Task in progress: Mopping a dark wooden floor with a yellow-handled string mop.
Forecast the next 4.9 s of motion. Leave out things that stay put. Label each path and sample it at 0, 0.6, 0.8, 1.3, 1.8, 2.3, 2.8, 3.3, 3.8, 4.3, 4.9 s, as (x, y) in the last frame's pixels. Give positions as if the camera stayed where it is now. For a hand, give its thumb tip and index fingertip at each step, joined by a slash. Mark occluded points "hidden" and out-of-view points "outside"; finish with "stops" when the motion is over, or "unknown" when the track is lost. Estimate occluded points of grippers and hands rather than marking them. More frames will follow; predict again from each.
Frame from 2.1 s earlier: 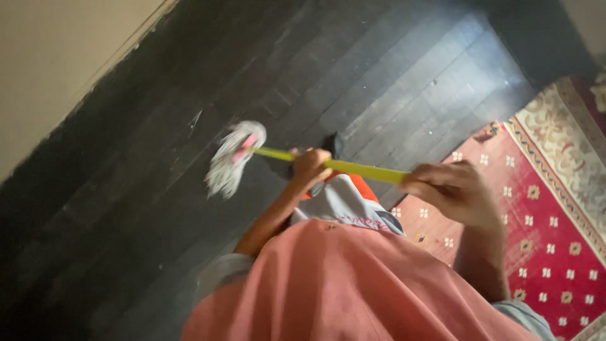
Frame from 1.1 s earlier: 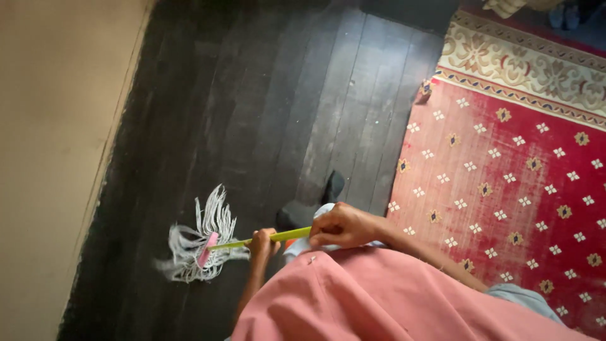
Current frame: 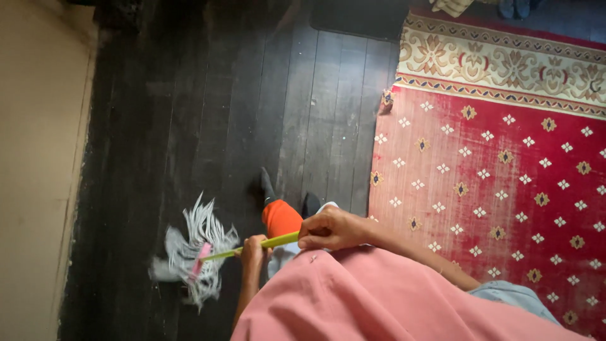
yellow-handled string mop: (236, 252) (225, 102) (188, 117) (178, 171) (192, 61) (174, 207) (226, 152) (167, 219) (123, 158) (81, 116) (55, 133)
left hand: (270, 243)/(269, 245) (259, 123)/(260, 126) (236, 136)/(236, 137) (240, 182)/(235, 180) (237, 101)/(237, 93) (227, 211)/(225, 210) (272, 170)/(271, 169) (218, 214)/(219, 221) (197, 173)/(194, 170) (156, 137)/(153, 136) (129, 148)/(128, 150)
right hand: (302, 246)/(304, 244) (248, 186)/(251, 183) (233, 157)/(234, 157) (234, 124)/(237, 127) (218, 126)/(219, 123) (226, 181)/(233, 185) (255, 233)/(259, 231) (210, 237)/(214, 240) (142, 162)/(149, 163) (85, 146)/(97, 149) (64, 149)/(76, 149)

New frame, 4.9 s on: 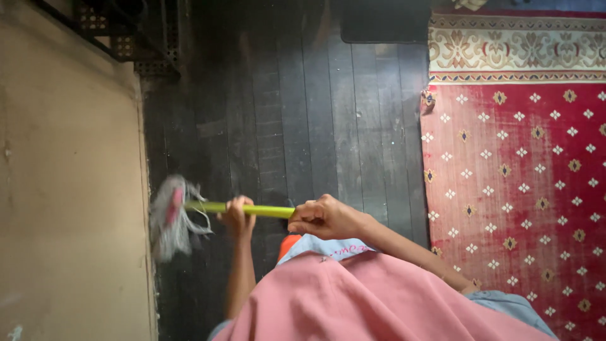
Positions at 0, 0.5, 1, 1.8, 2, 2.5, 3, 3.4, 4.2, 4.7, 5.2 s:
yellow-handled string mop: (219, 207) (275, 160) (277, 214) (287, 170) (259, 229) (291, 167) (280, 194) (309, 187) (361, 178) (330, 124) (325, 207)
left hand: (251, 202)/(250, 204) (297, 171)/(299, 168) (306, 209)/(305, 212) (312, 179)/(313, 175) (287, 222)/(285, 225) (317, 176)/(316, 176) (304, 199)/(304, 199) (334, 193)/(332, 193) (378, 198)/(381, 198) (339, 147)/(338, 148) (334, 204)/(332, 206)
right hand: (292, 231)/(293, 228) (354, 207)/(352, 209) (368, 180)/(369, 186) (387, 182)/(385, 186) (342, 210)/(342, 213) (370, 225)/(370, 221) (375, 211)/(373, 213) (423, 180)/(418, 185) (507, 221)/(495, 220) (409, 187)/(410, 187) (421, 174)/(420, 179)

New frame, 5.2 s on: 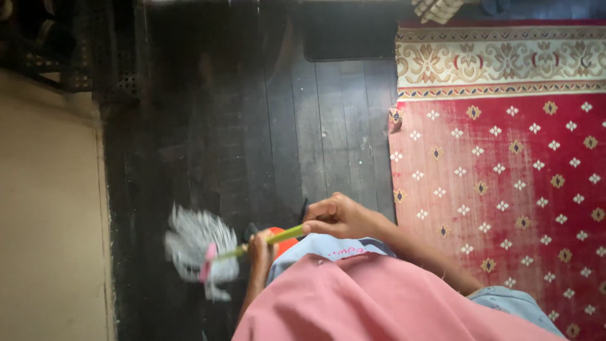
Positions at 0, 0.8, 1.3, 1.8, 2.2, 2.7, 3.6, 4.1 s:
yellow-handled string mop: (241, 250) (269, 190) outside (295, 267) (294, 303) (346, 252) outside (408, 292)
left hand: (274, 235)/(274, 237) (296, 187)/(295, 189) (304, 276)/(303, 279) (315, 239)/(315, 242) (314, 271)/(311, 273) (357, 233)/(356, 232) (379, 315)/(376, 318) (407, 257)/(407, 258)
right hand: (305, 230)/(310, 232) (336, 269)/(338, 266) (328, 317)/(332, 318) outside (384, 334)/(385, 329) (469, 269)/(464, 269) outside outside

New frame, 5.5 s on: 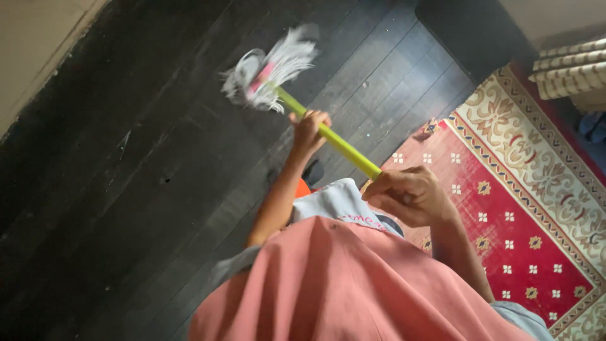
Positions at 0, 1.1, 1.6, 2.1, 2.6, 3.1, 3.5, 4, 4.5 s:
yellow-handled string mop: (297, 108) outside (219, 95) (348, 40) (291, 118) (338, 121) (305, 148) (216, 266) (319, 210)
left hand: (333, 123)/(326, 126) (308, 35)/(308, 35) (252, 124)/(250, 124) (350, 86)/(351, 87) (311, 145)/(311, 144) (361, 145)/(362, 145) (335, 163)/(335, 160) (260, 256)/(251, 255) (343, 212)/(341, 210)
right hand: (371, 199)/(371, 198) (328, 51)/(329, 49) (298, 88)/(294, 94) (359, 127)/(362, 123) (376, 179)/(371, 184) (425, 209)/(423, 208) (372, 252)/(369, 250) (287, 309)/(286, 306) outside

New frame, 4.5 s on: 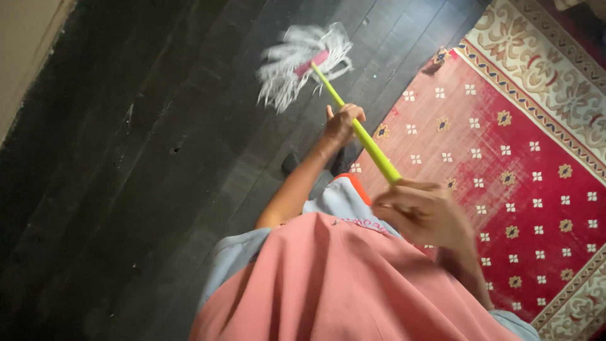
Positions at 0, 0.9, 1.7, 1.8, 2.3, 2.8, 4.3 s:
yellow-handled string mop: (339, 100) (330, 140) (222, 231) (217, 236) (262, 129) (192, 176) (129, 39)
left hand: (363, 126)/(360, 124) (368, 150)/(361, 148) (261, 217)/(258, 218) (253, 220)/(252, 221) (314, 133)/(310, 133) (237, 167)/(234, 169) (208, 55)/(205, 54)
right hand: (379, 210)/(382, 209) (487, 147)/(480, 150) (297, 247)/(299, 245) (289, 251)/(292, 249) (329, 243)/(327, 237) (260, 161)/(263, 162) (186, 3)/(188, 3)

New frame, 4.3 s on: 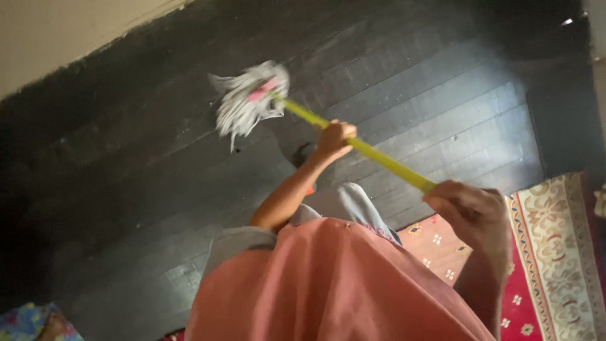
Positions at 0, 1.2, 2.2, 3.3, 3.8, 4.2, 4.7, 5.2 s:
yellow-handled string mop: (318, 121) (322, 190) (313, 139) (395, 103) (432, 61) (394, 44) outside outside
left hand: (352, 141)/(349, 139) (352, 202)/(346, 199) (328, 165)/(329, 162) (382, 137)/(379, 135) (401, 99)/(395, 98) (374, 88)/(368, 88) outside (347, 28)/(343, 29)
right hand: (431, 197)/(431, 196) (362, 338)/(368, 333) (393, 225)/(391, 225) (506, 171)/(500, 172) (502, 136)/(492, 138) (521, 65)/(510, 71) outside outside

